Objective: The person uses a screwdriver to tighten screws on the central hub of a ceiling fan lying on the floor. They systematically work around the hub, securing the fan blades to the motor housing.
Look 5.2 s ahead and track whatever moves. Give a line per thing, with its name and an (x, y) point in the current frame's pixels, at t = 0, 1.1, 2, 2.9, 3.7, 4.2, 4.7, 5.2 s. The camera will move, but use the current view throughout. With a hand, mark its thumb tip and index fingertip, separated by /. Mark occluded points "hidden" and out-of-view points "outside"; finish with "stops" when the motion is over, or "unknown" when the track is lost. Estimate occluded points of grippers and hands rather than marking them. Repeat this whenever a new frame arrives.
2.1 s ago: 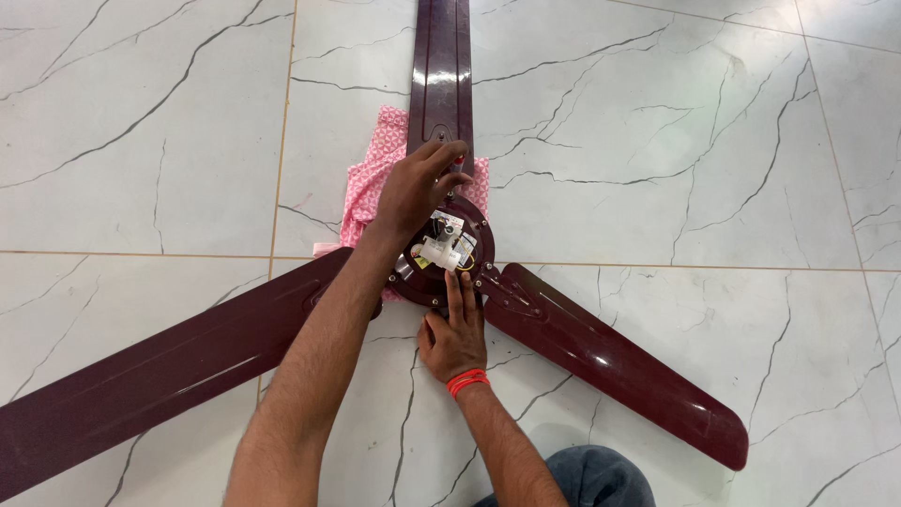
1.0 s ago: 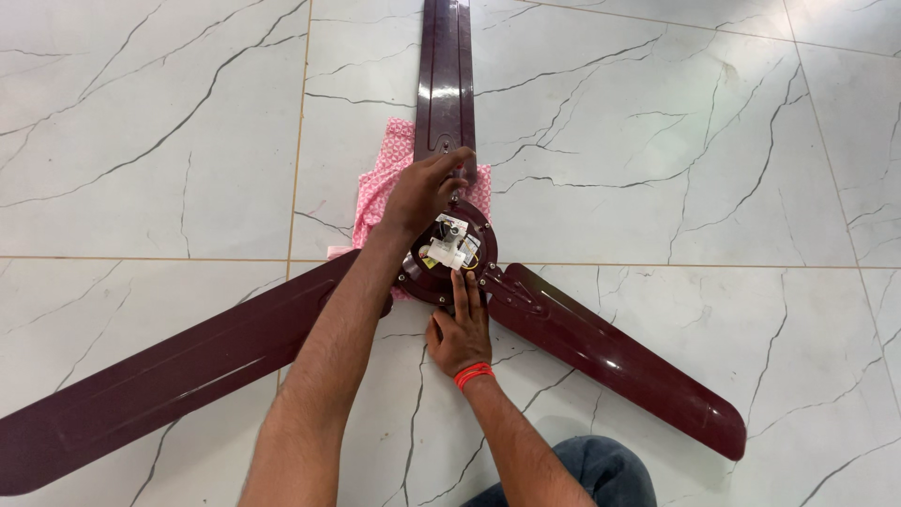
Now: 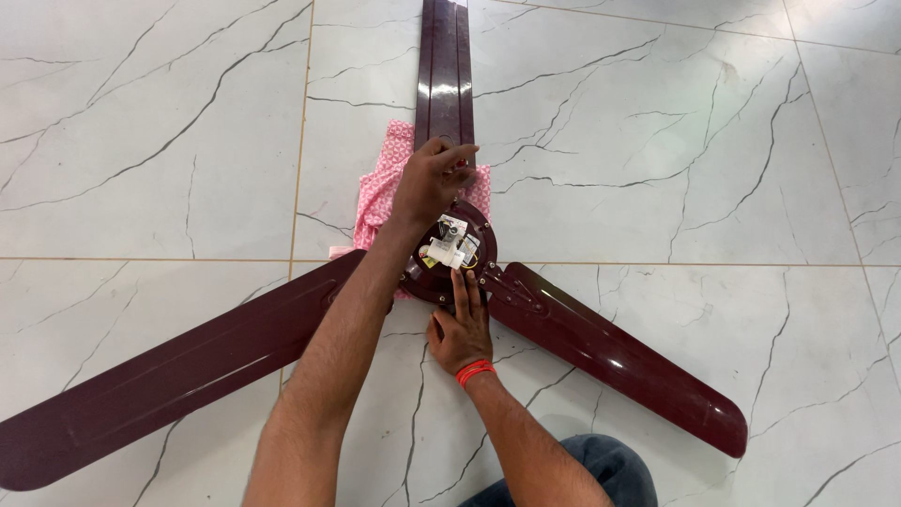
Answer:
left hand: (475, 174)/(479, 150) (462, 169)/(477, 142) (462, 168)/(455, 167) (468, 166)/(458, 155) (476, 174)/(455, 165) stops

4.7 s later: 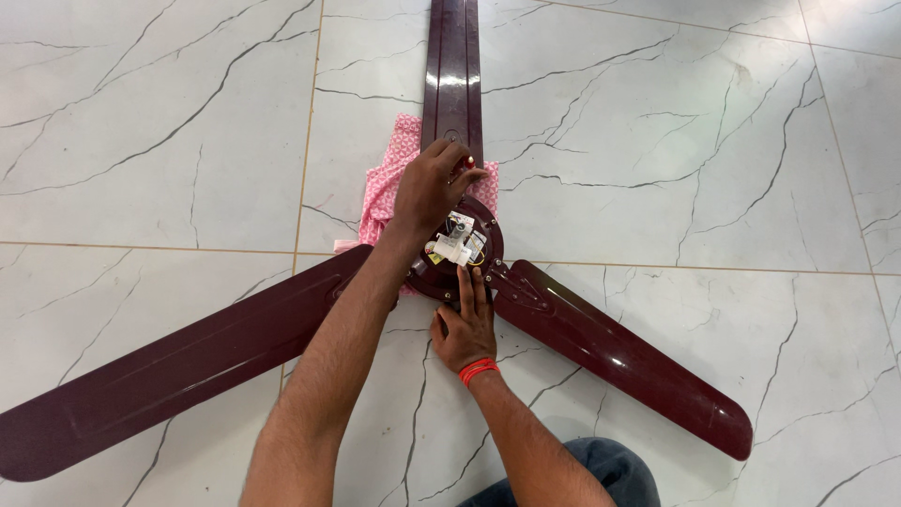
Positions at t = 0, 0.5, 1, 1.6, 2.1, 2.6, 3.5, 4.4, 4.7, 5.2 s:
left hand: (488, 175)/(465, 164) (488, 176)/(466, 164) (488, 177)/(466, 164) (491, 177)/(469, 163) (481, 173)/(471, 159) (487, 177)/(470, 165) (486, 176)/(468, 164) (483, 172)/(471, 160) (480, 171)/(473, 161) (458, 158)/(459, 137)

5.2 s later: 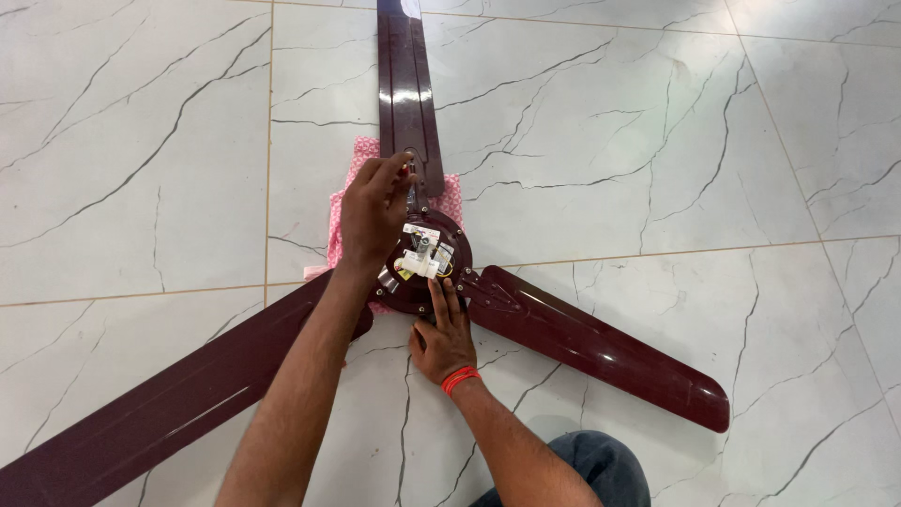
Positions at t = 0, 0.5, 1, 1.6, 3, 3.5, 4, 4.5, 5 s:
red-capped clear tester screwdriver: (410, 175) (403, 231) (456, 284) (492, 252) stops
left hand: (414, 176)/(412, 155) (405, 237)/(403, 213) (452, 292)/(456, 267) (438, 345)/(416, 297) (431, 342)/(415, 299) stops
right hand: (414, 332)/(421, 334) (415, 321)/(421, 321) (444, 279)/(447, 265) (485, 249)/(493, 240) (489, 252)/(491, 246) (487, 253)/(486, 252) (484, 249)/(487, 250) stops

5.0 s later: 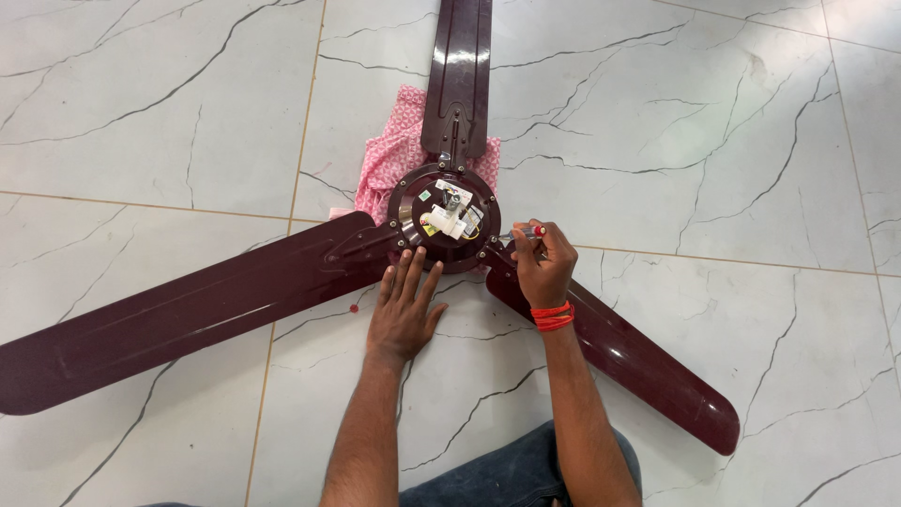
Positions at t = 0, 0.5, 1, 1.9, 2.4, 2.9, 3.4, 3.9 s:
right hand: (514, 229)/(521, 226) (512, 233)/(517, 226) (504, 232)/(515, 235) (506, 235)/(510, 232) (516, 238)/(514, 224) (521, 239)/(531, 223) (538, 235)/(551, 213) (524, 228)/(532, 207)

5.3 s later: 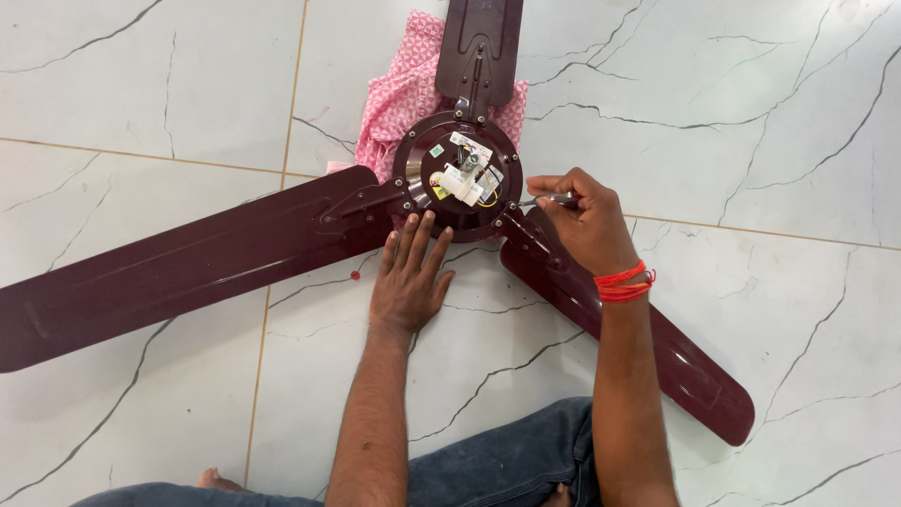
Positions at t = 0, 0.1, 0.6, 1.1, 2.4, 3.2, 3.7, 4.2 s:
red-capped clear tester screwdriver: (550, 200) (555, 202) (536, 204) (523, 206) (521, 200) (531, 194) (539, 189) (538, 196)
right hand: (542, 195)/(560, 201) (543, 192)/(552, 194) (548, 204)/(562, 220) (536, 214)/(542, 219) (532, 201)/(552, 201) (520, 204)/(534, 207) (521, 192)/(539, 163) (526, 204)/(531, 182)

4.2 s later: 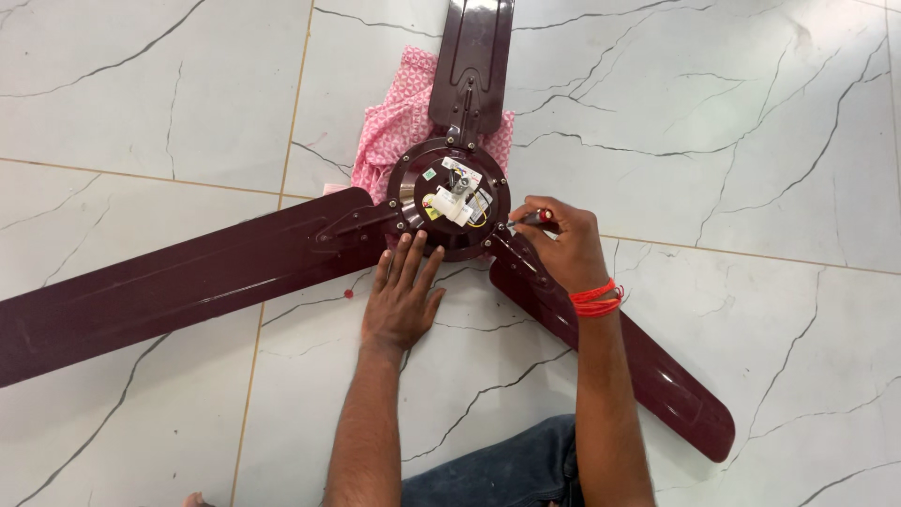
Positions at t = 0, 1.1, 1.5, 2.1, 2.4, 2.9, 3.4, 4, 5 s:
red-capped clear tester screwdriver: (529, 220) (521, 227) (523, 229) (524, 239) (521, 242) (525, 251) (521, 238) stops
right hand: (518, 227)/(523, 206) (502, 229)/(520, 223) (520, 210)/(532, 225) (510, 231)/(526, 227) (504, 237)/(514, 229) (519, 257)/(509, 242) (518, 227)/(519, 224) (506, 232)/(531, 236) (508, 240)/(514, 229)

